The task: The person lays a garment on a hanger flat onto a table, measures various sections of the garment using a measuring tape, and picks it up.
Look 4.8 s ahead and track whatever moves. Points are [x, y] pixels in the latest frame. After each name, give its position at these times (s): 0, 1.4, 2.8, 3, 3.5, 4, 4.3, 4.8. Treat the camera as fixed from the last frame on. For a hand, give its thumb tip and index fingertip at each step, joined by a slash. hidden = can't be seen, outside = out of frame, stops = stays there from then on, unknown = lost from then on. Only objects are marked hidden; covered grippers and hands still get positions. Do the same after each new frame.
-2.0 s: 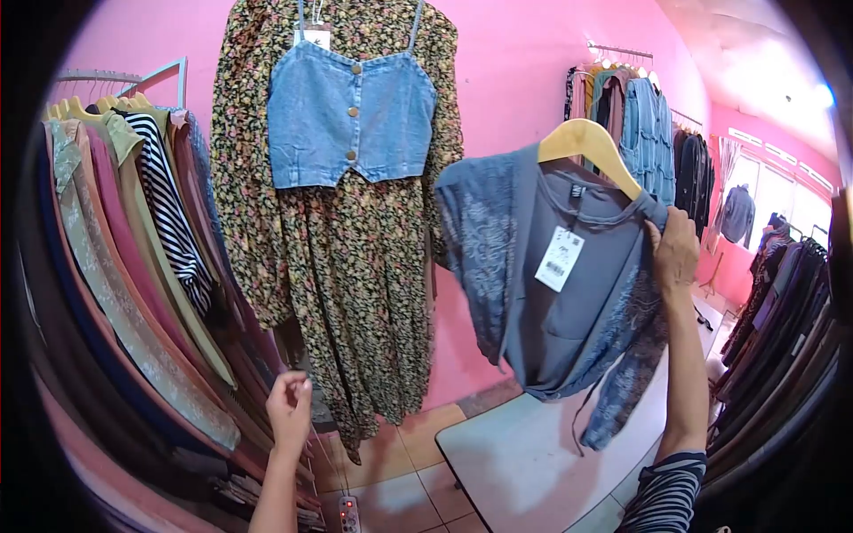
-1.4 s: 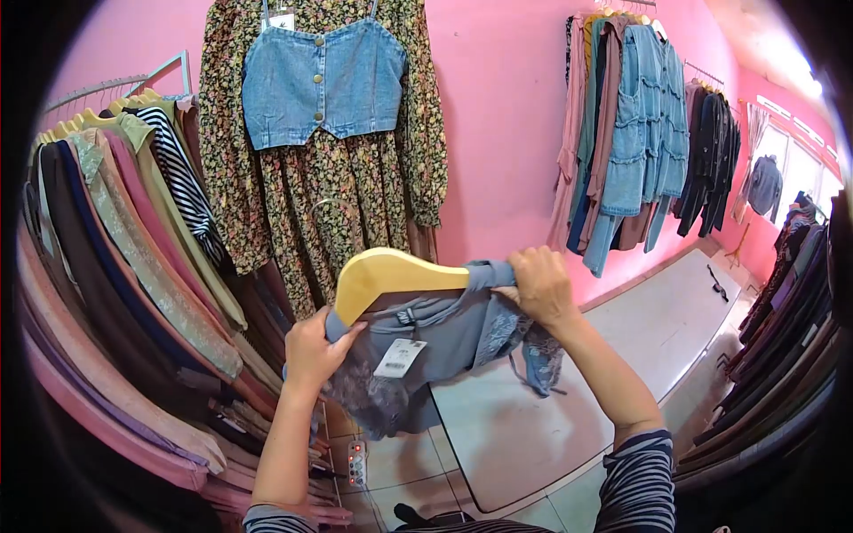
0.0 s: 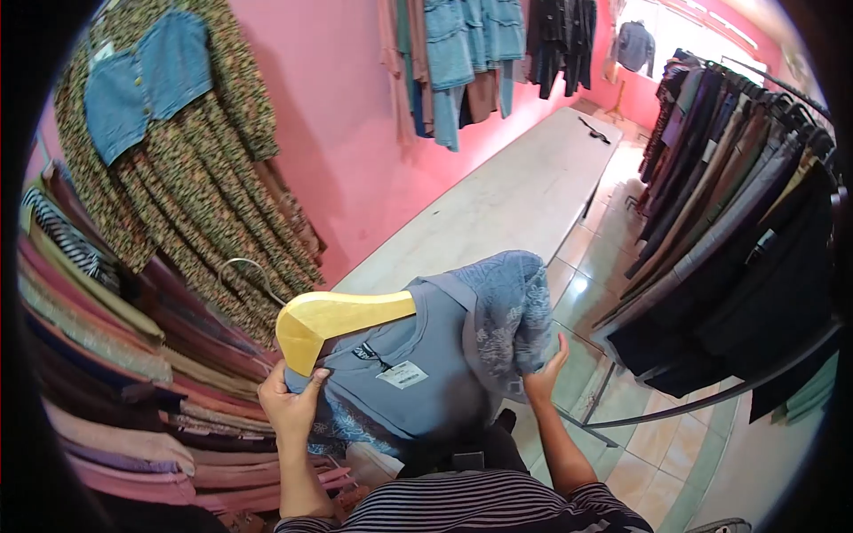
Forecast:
blue-grey patterned blouse on a wooden hanger: [420, 373] [560, 196] [592, 156] [594, 153] [577, 142] [533, 167] [526, 177] [530, 184]
left hand: [325, 368]/[308, 362] [506, 195]/[492, 196] [582, 166]/[573, 164] [588, 181]/[567, 178] [563, 235]/[555, 241] [483, 244]/[484, 250] [469, 236]/[463, 241] [551, 221]/[531, 221]
right hand: [519, 363]/[547, 336] [607, 178]/[622, 162] [600, 145]/[596, 134] [603, 134]/[601, 124] [586, 110]/[585, 100] [520, 138]/[518, 132] [510, 148]/[508, 141] [515, 153]/[512, 140]

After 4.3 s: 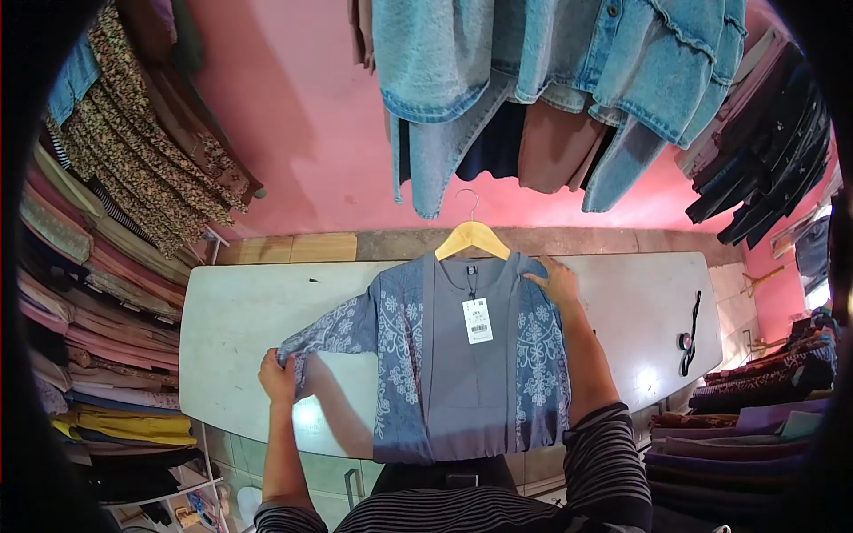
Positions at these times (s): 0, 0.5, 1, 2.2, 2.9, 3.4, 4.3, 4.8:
blue-grey patterned blouse on a wooden hanger: [469, 353] [479, 360] [481, 364] [472, 374] [476, 372] stops
left hand: [291, 355]/[280, 353] [421, 432]/[398, 406] [419, 429]/[397, 403] [383, 461]/[382, 457] [419, 458]/[409, 456] [474, 481]/[465, 477] [509, 442]/[496, 438] [437, 413]/[431, 412]
right hand: [526, 275]/[540, 259] [533, 284]/[552, 261] [600, 401]/[606, 390] [516, 302]/[522, 265] [516, 302]/[522, 265] unknown

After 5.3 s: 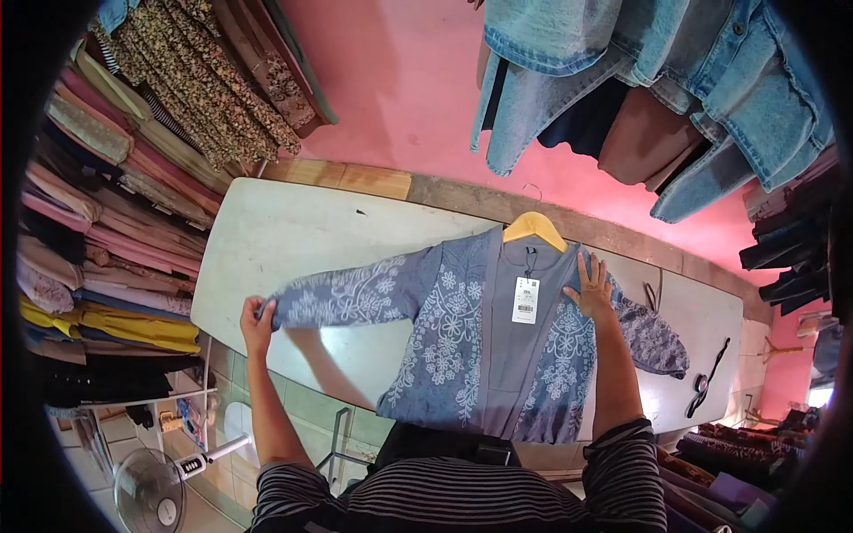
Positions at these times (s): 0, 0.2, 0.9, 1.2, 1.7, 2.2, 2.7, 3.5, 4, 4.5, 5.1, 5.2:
round black retractable measuring tape with strap: [701, 382] [701, 382] [701, 382] [701, 382] [701, 382] [695, 383] [703, 422] [672, 374] [668, 403] [755, 425] [531, 366] [526, 363]
left hand: [272, 303]/[266, 302] [310, 294]/[296, 279] [467, 319]/[457, 271] [480, 327]/[467, 285] unknown
right hand: [565, 292]/[580, 255] [564, 293]/[580, 255] [575, 300]/[604, 276] [581, 305]/[606, 279] [696, 377]/[711, 373] [687, 387]/[703, 380] [702, 416]/[703, 415] [681, 361]/[684, 355] [673, 391]/[679, 386] [776, 424]/[766, 411] [513, 378]/[534, 351] [509, 375]/[529, 350]

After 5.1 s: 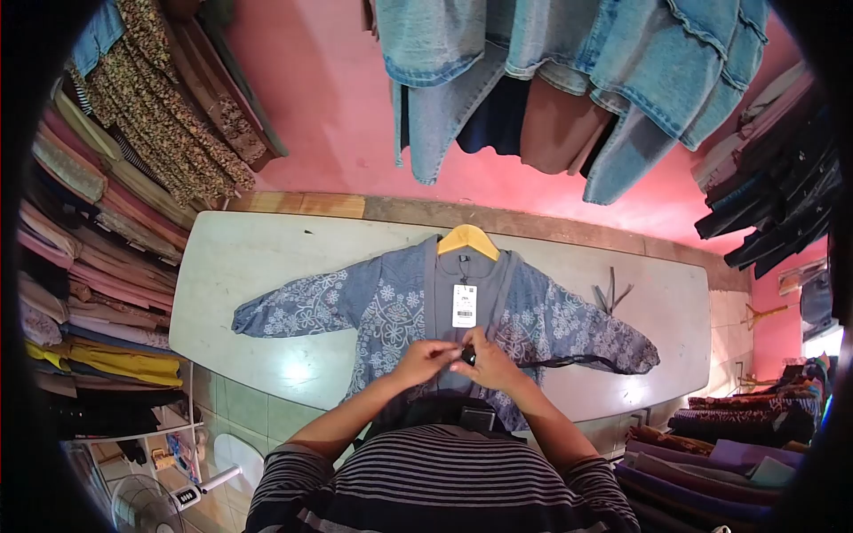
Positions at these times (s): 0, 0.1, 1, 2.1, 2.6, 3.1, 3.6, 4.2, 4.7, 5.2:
round black retractable measuring tape with strap: [468, 354] [463, 352] [528, 298] [567, 274] [560, 265] [507, 318] [650, 400] [454, 378] [534, 365] [568, 360]
left hand: [455, 353]/[458, 347] [456, 350]/[458, 348] [387, 257]/[379, 260] [382, 258]/[375, 262] [389, 250]/[379, 252] [432, 318]/[427, 313] [373, 346]/[357, 324] [443, 378]/[444, 378] [355, 336]/[354, 338] [355, 332]/[348, 332]
right hand: [450, 366]/[469, 340] [446, 364]/[465, 340] [515, 303]/[517, 302] [555, 279]/[555, 278] [547, 271]/[552, 255] [489, 326]/[494, 303] [656, 385]/[646, 393] [442, 375]/[449, 371] [525, 360]/[525, 359] [558, 357]/[559, 356]

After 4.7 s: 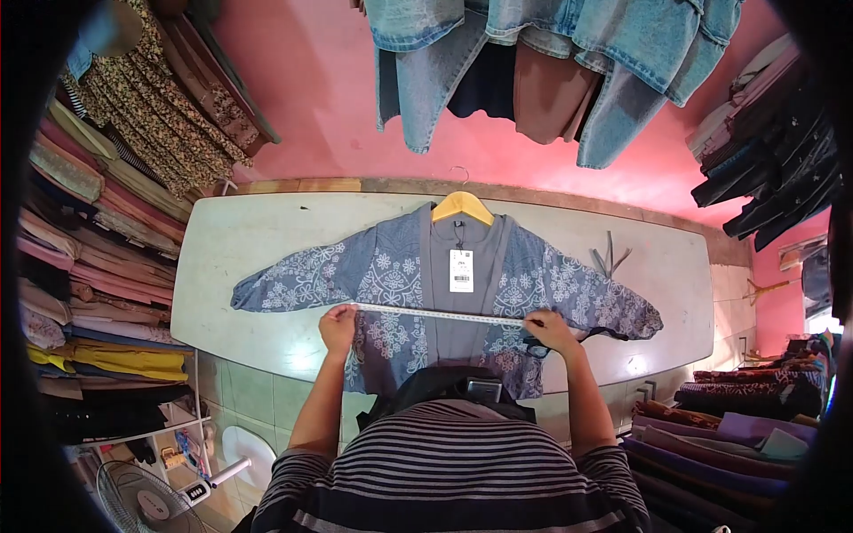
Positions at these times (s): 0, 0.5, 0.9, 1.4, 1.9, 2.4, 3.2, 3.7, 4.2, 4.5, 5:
round black retractable measuring tape with strap: [534, 324] [567, 321] [576, 325] [576, 327] [588, 337] [654, 397] [647, 343] [549, 281] [554, 249] stops
left hand: [354, 306]/[353, 308] [354, 302]/[347, 303] [351, 303]/[345, 304] [350, 303]/[343, 305] [358, 309]/[346, 307] [400, 328]/[380, 293] [393, 318]/[373, 292] [532, 288]/[531, 284] [493, 229]/[485, 228] stops
right hand: [526, 323]/[526, 322] [559, 320]/[560, 319] [566, 325]/[568, 323] [564, 331]/[568, 325] [574, 342]/[582, 329] [659, 383]/[656, 384] [638, 343]/[645, 339] [545, 278]/[547, 280] [549, 246]/[548, 246] stops

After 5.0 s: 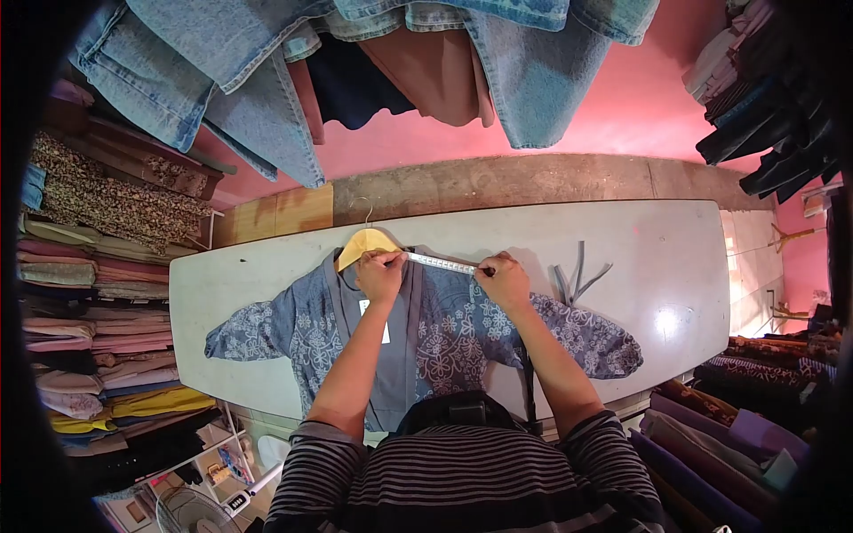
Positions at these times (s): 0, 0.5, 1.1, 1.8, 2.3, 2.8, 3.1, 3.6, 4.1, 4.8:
blue-grey patterned blouse on a wooden hanger: [382, 341] [382, 341] [382, 341] [382, 341] [382, 341] [382, 341] [382, 341] [382, 341] [382, 341] [376, 357]
round black retractable measuring tape with strap: [486, 272] [486, 272] [608, 312] [492, 355] [502, 370] [499, 380] [496, 383] [500, 381] [665, 398] [603, 359]
left hand: [404, 257]/[397, 254] [403, 256]/[395, 255] [440, 324]/[441, 315] [483, 347]/[482, 344] [469, 276]/[463, 275] [473, 268]/[466, 267] [473, 267]/[465, 264] [474, 267]/[468, 253] [473, 316]/[469, 278] [481, 326]/[475, 286]
right hand: [480, 272]/[483, 271] [479, 273]/[482, 272] [620, 291]/[603, 299] [484, 359]/[492, 345] [495, 375]/[500, 358] [492, 389]/[497, 370] [488, 391]/[492, 371] [490, 388]/[504, 361] [684, 387]/[678, 377] [586, 362]/[600, 337]

